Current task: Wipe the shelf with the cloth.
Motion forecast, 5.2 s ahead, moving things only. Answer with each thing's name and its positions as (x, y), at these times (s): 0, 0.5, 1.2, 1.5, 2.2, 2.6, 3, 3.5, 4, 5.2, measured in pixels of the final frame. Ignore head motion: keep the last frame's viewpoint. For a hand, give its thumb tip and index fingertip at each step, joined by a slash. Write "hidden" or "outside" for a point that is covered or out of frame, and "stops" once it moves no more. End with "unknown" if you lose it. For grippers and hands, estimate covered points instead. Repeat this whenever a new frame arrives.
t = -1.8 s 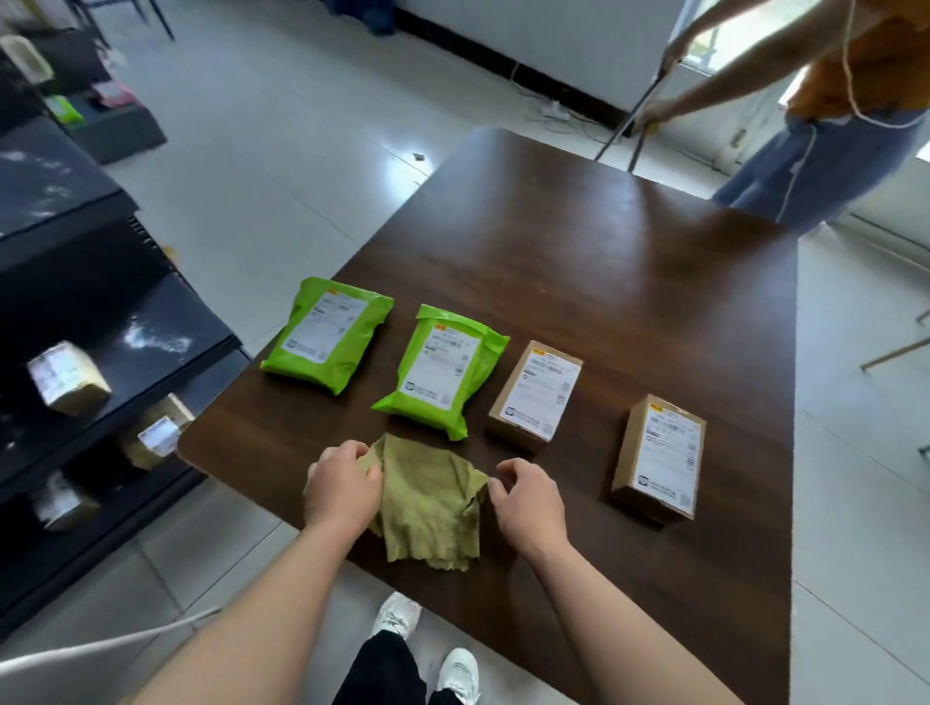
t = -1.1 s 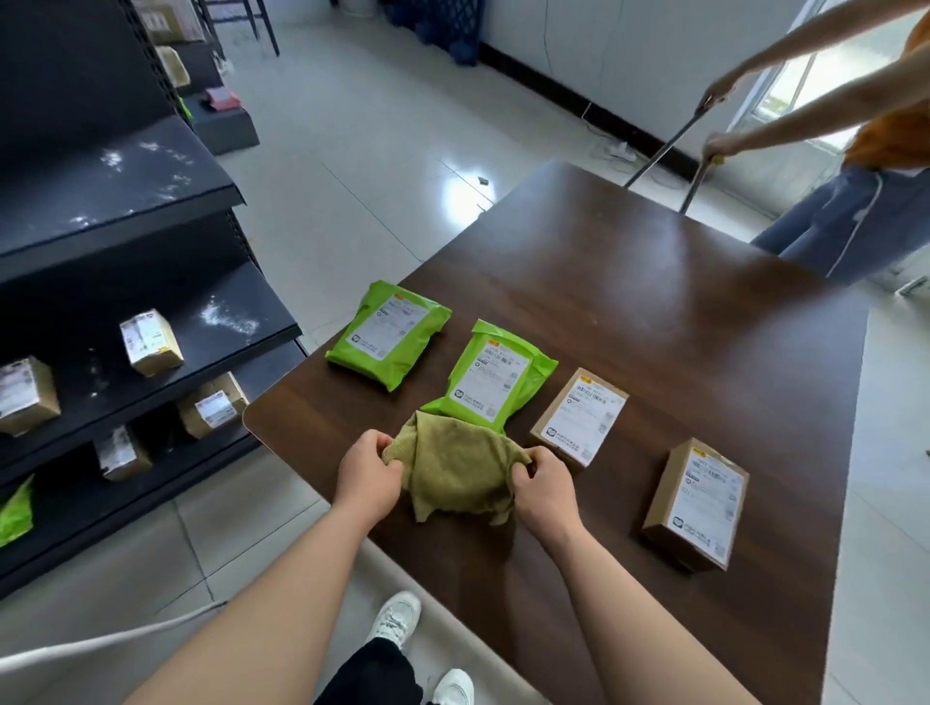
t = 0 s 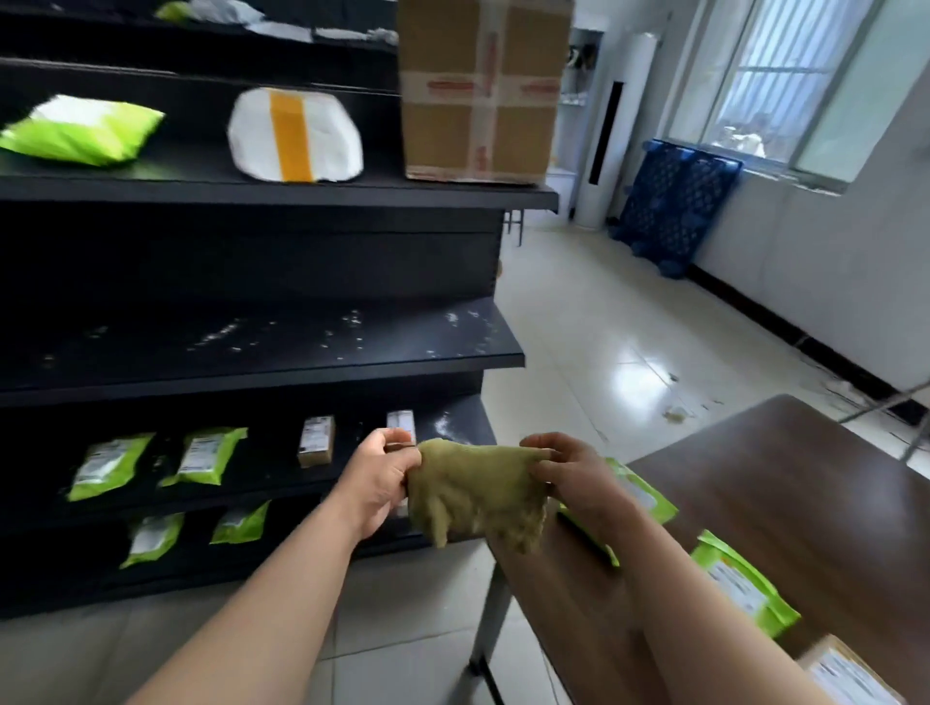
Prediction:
olive-green cloth: (478, 490) (212, 444) (98, 362) (96, 345) (22, 368) (21, 359) (44, 360) outside outside outside
left hand: (415, 464)/(416, 442) (165, 445)/(167, 426) (42, 342)/(98, 345) (84, 327)/(102, 327) outside outside outside outside outside outside
right hand: (536, 476)/(518, 454) (286, 398)/(267, 395) (128, 366)/(112, 363) (136, 336)/(112, 338) (55, 353)/(61, 352) (72, 341)/(76, 338) (29, 367)/(74, 354) outside outside outside

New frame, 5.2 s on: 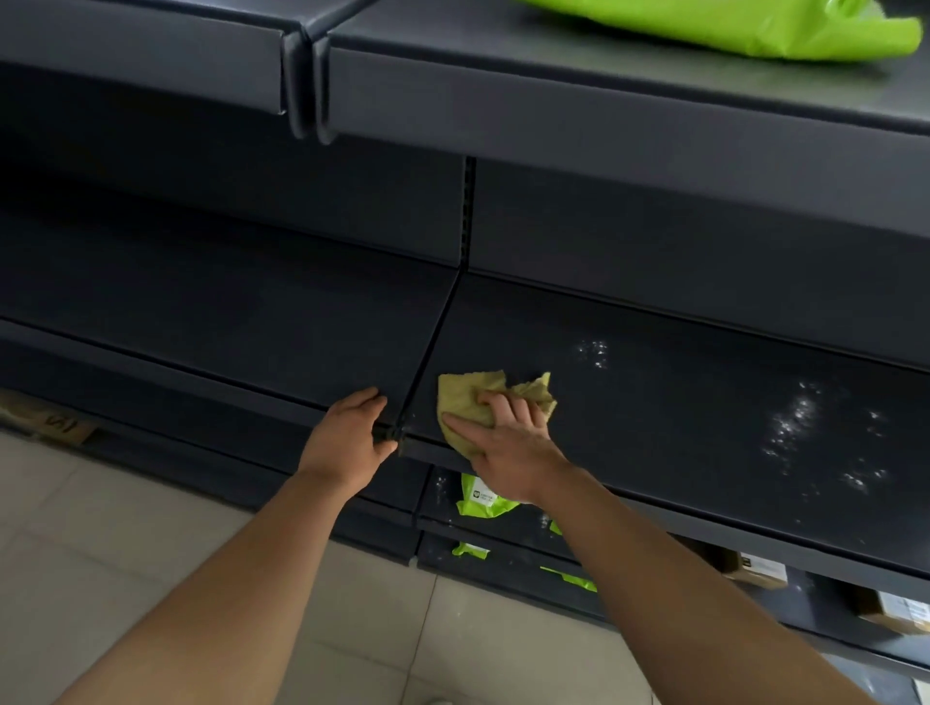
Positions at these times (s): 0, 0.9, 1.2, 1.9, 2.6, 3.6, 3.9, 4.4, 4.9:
olive-green cloth: (487, 407) (492, 383) (564, 349) (545, 331) (621, 334) (660, 421) (783, 461) (732, 442) (728, 383)
left hand: (395, 433)/(381, 385) (440, 403)/(428, 369) (472, 391)/(462, 360) (480, 390)/(470, 374) (477, 389)/(479, 356) (558, 411)/(558, 372) (615, 429)/(600, 393) (616, 431)/(602, 397) (651, 411)/(639, 377)
right hand: (470, 450)/(444, 409) (480, 408)/(462, 368) (542, 366)/(539, 330) (512, 351)/(515, 315) (577, 343)/(597, 311) (618, 440)/(639, 392) (738, 476)/(753, 429) (720, 470)/(704, 419) (718, 413)/(694, 369)

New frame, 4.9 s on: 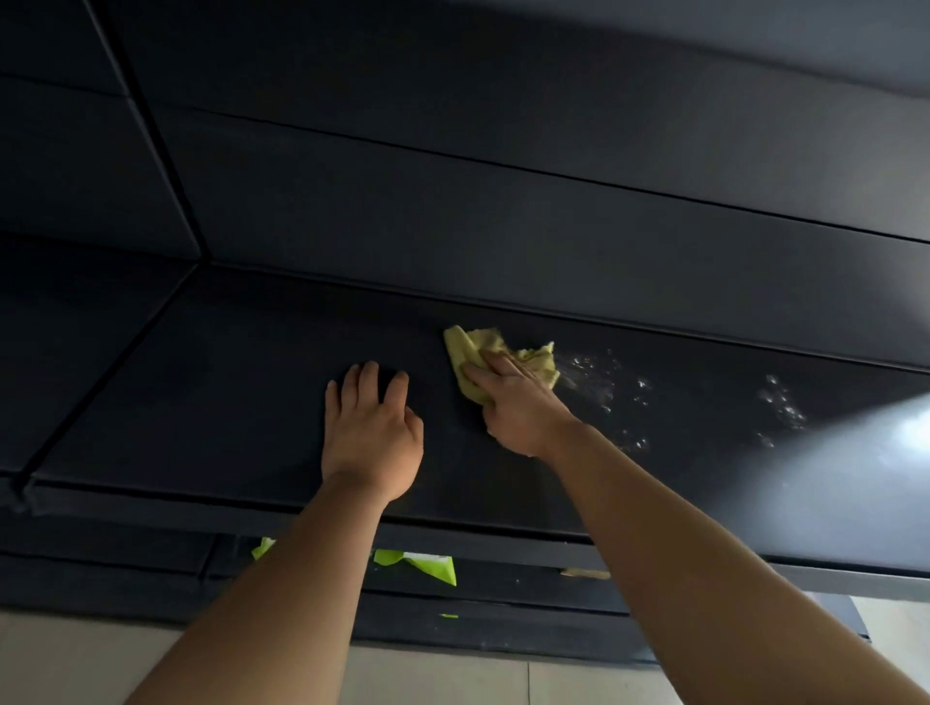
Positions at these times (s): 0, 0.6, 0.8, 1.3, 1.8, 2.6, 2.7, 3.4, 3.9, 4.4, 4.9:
olive-green cloth: (497, 365) (510, 320) (565, 338) (581, 399) (652, 456) (624, 502) (666, 512) (620, 400) (663, 381) (652, 348) (684, 390)
left hand: (405, 406)/(400, 368) (403, 403)/(398, 366) (404, 403)/(398, 366) (405, 406)/(397, 371) (406, 406)/(399, 372) (412, 415)/(419, 375) (425, 413)/(438, 375) (542, 418)/(535, 384) stops
right hand: (488, 400)/(464, 354) (478, 343)/(480, 304) (519, 347)/(540, 315) (520, 400)/(560, 362) (589, 449)/(637, 415) (573, 547)/(592, 466) (620, 555)/(636, 474) (602, 431)/(582, 382) (626, 397)/(627, 355) (622, 368)/(619, 327) (642, 414)/(647, 369)

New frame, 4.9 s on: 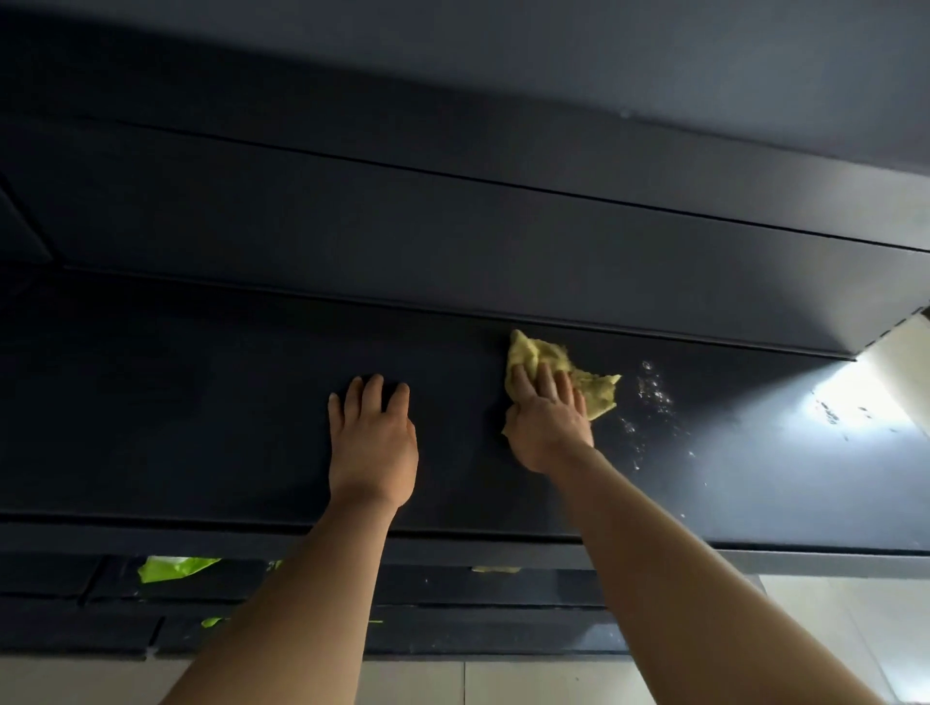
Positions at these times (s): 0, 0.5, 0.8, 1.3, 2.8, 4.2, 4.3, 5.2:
olive-green cloth: (554, 379) (649, 443) (614, 450) (696, 469) (596, 351) (764, 471) (731, 475) (906, 486)
left hand: (403, 413)/(399, 380) (449, 443)/(450, 409) (454, 434)/(459, 398) (530, 441)/(530, 406) (553, 429)/(538, 405) (591, 448)/(568, 411) (585, 445)/(566, 413) (703, 443)/(682, 415)
right hand: (512, 405)/(522, 360) (612, 451)/(618, 413) (563, 466)/(576, 420) (670, 497)/(666, 448) (576, 366)/(563, 334) (715, 481)/(725, 441) (679, 492)/(687, 446) (860, 500)/(852, 456)

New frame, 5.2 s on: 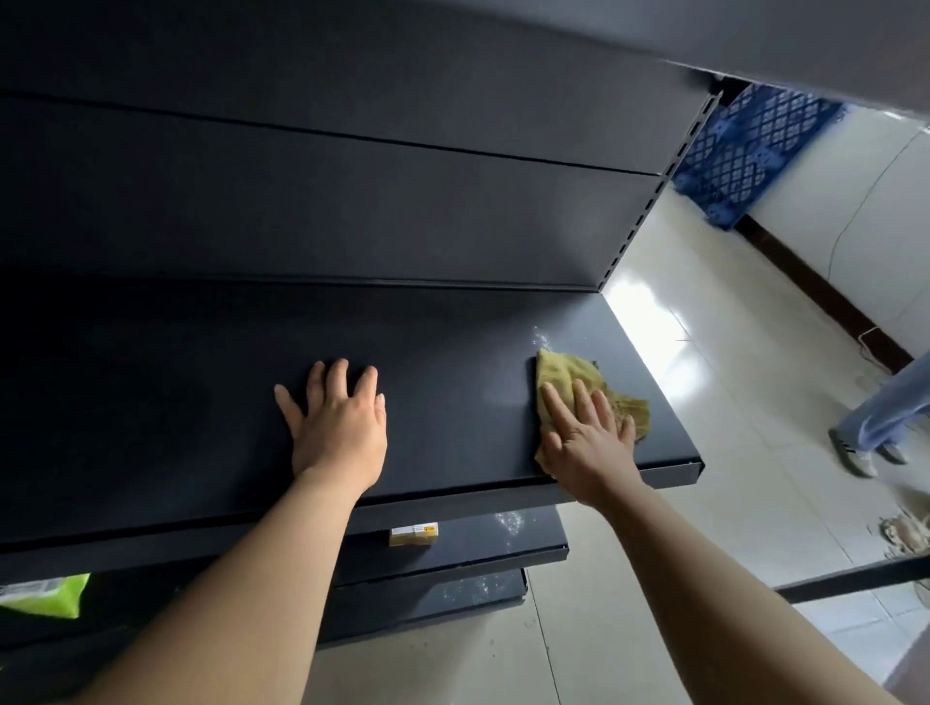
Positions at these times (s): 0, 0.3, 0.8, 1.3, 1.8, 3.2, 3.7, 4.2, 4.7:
olive-green cloth: (584, 404) (459, 380) (497, 345) (498, 309) (553, 347) (612, 372) (649, 402) (594, 440) (655, 424)
left hand: (375, 391)/(368, 364) (376, 392)/(370, 364) (382, 381)/(374, 361) (417, 366)/(398, 335) (414, 363)/(400, 335) (474, 373)/(470, 343) (479, 374)/(474, 350) (479, 401)/(465, 373) (482, 403)/(469, 367)
right hand: (545, 425)/(546, 383) (429, 411)/(416, 368) (481, 378)/(468, 336) (465, 321)/(464, 291) (518, 368)/(530, 331) (572, 374)/(589, 345) (616, 408)/(631, 376) (539, 439)/(576, 409) (639, 422)/(652, 399)

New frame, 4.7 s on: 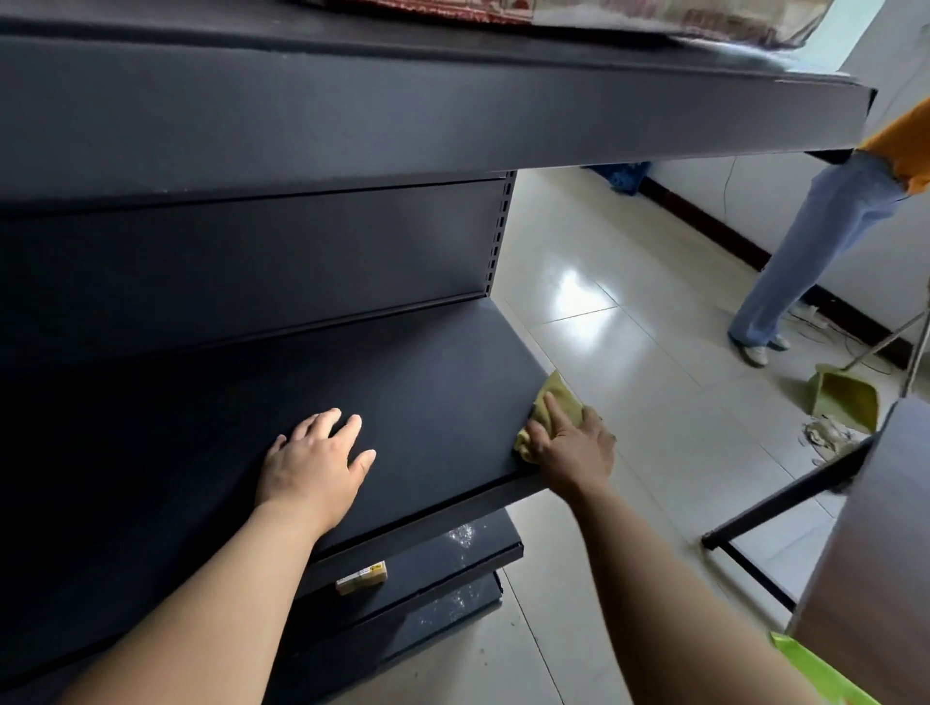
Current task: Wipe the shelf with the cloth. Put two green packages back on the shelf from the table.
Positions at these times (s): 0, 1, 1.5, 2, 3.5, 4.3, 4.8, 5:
olive-green cloth: (549, 417) (429, 334) (486, 299) (478, 372) (260, 551) outside outside outside
left hand: (369, 443)/(355, 407) (372, 438)/(357, 408) (370, 437)/(356, 405) (360, 438)/(349, 402) (81, 630)/(79, 572) outside outside outside
right hand: (532, 420)/(544, 393) (444, 360)/(427, 343) (493, 325)/(487, 299) (496, 411)/(477, 368) (325, 599)/(264, 551) outside outside outside

